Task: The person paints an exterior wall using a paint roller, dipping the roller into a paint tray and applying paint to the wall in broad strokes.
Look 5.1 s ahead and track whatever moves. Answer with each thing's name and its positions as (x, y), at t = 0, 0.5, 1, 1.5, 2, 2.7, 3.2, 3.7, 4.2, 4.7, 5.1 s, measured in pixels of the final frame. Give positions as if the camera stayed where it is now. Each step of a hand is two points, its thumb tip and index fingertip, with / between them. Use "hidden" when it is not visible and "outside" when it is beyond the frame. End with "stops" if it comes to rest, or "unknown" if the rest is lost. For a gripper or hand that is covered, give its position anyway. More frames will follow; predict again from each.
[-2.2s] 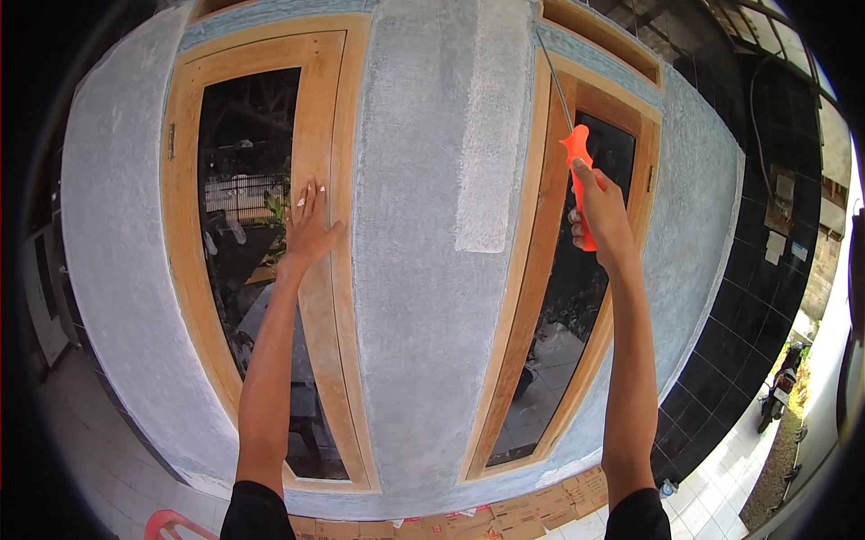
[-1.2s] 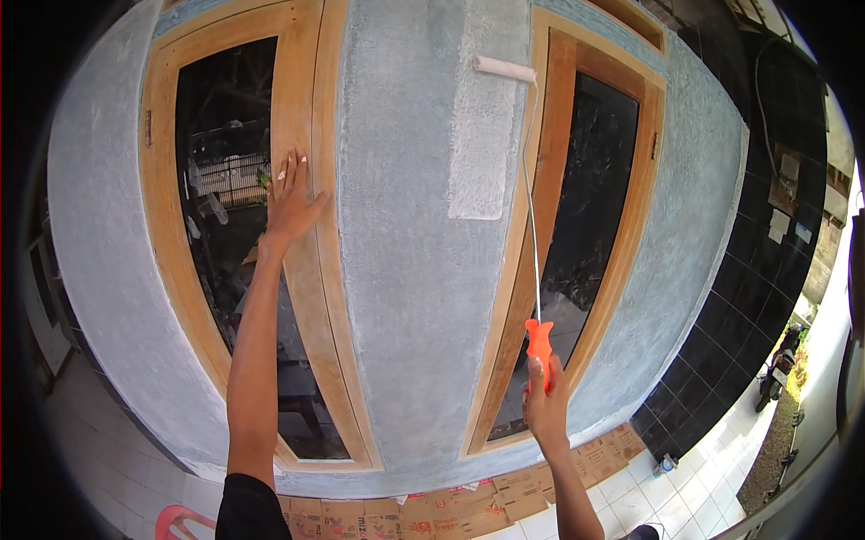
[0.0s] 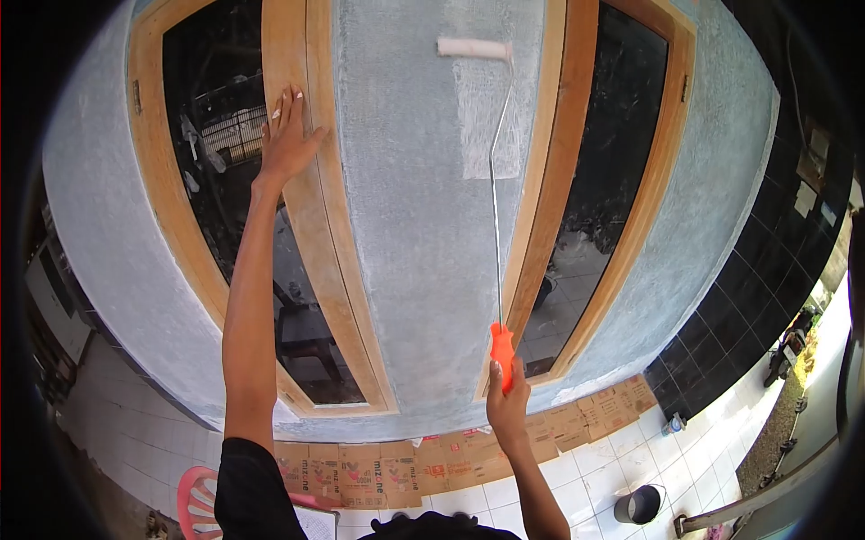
paint roller with orange handle: (496, 223) (477, 326) (489, 94) (492, 115) outside (449, 258) outside (390, 159) (416, 333) (425, 299) (432, 400)
right hand: (496, 366)/(500, 368) (475, 444)/(482, 445) (487, 236)/(493, 249) (494, 275)/(498, 283) (492, 89)/(496, 121) (440, 403)/(449, 405) outside/(413, 32) (387, 327)/(403, 337) (407, 448)/(414, 449) (411, 427)/(419, 429) (431, 492)/(438, 496)

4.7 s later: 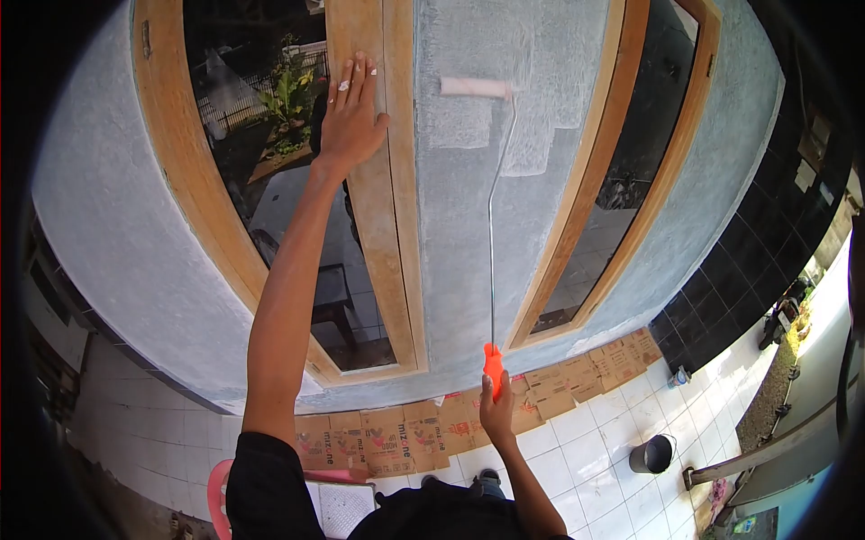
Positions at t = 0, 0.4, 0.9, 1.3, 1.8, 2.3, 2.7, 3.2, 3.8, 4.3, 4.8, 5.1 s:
paint roller with orange handle: (491, 246) (484, 352) (511, 214) (501, 343) (508, 317) (552, 258) (517, 371) (581, 215) (542, 331) (590, 192) (555, 283) (612, 150)
left hand: (381, 109)/(371, 62) (382, 119)/(374, 70) (385, 122)/(375, 75) (386, 125)/(376, 79) (386, 130)/(376, 84) unknown
right hand: (486, 379)/(490, 381) (493, 446)/(498, 450) (507, 344)/(505, 349) (505, 442)/(508, 444) (509, 422)/(509, 426) (543, 374)/(540, 375) (526, 450)/(527, 454) (577, 338)/(570, 340) (554, 415)/(553, 416) (593, 312)/(589, 309) (566, 387)/(566, 389) (617, 270)/(611, 277)

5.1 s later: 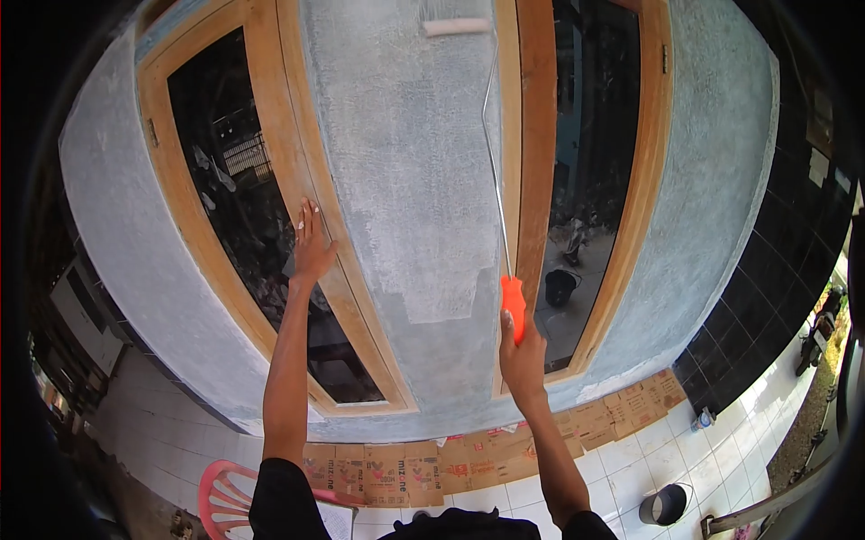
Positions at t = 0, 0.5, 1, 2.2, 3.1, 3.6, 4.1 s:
paint roller with orange handle: (496, 186) (466, 221) (409, 36) (288, 21) outside (405, 238) (313, 81)
right hand: (506, 314)/(512, 321) (483, 351)/(492, 350) (432, 146)/(448, 167) (300, 84)/(329, 116) (335, 32)/(357, 73) (405, 375)/(417, 371) (327, 172)/(347, 208)

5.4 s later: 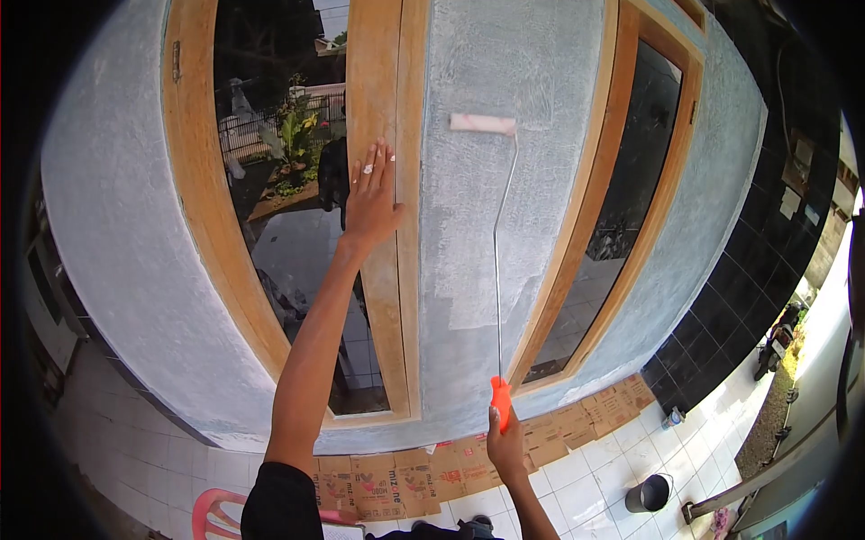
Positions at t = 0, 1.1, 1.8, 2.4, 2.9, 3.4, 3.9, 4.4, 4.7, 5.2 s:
paint roller with orange handle: (497, 281) (473, 384) (470, 376) (467, 426) (457, 409) (452, 404) (467, 441) (478, 386) (483, 440) (499, 390)
left hand: (396, 202)/(390, 148) (395, 238)/(393, 190) (398, 244)/(396, 201) (399, 247)/(397, 202) (398, 246)/(396, 201) (401, 247)/(397, 203) (400, 249)/(397, 204) stops
right hand: (494, 410)/(496, 409) (479, 477)/(486, 475) (479, 476)/(486, 475) (480, 505)/(488, 506) (471, 495)/(481, 493) (468, 494)/(477, 492) (482, 513)/(490, 516) (487, 480)/(494, 478) (495, 509)/(501, 512) (510, 478)/(513, 483)

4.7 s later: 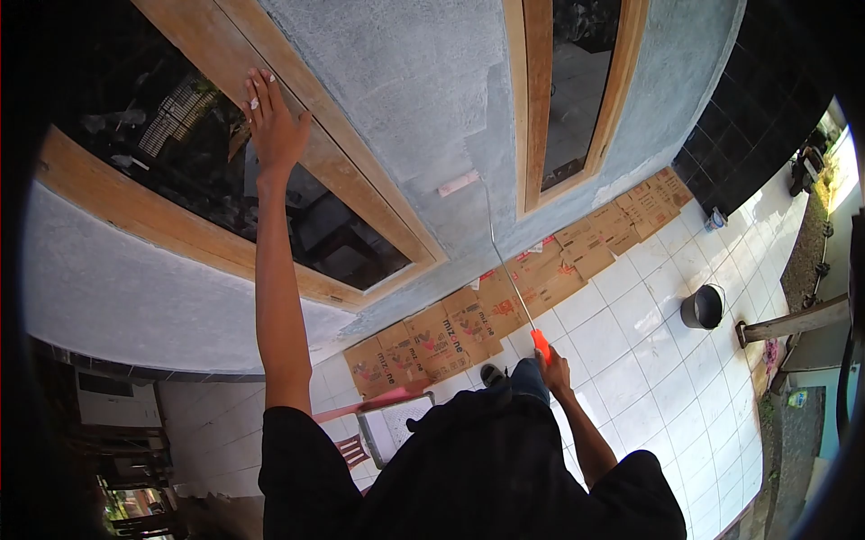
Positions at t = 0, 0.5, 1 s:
paint roller with orange handle: (506, 270) (501, 209) (525, 265)
left hand: (304, 105)/(267, 69) (307, 109)/(270, 73) (319, 127)/(283, 90)
right hand: (537, 351)/(545, 352) (540, 314)/(547, 318) (555, 339)/(561, 345)

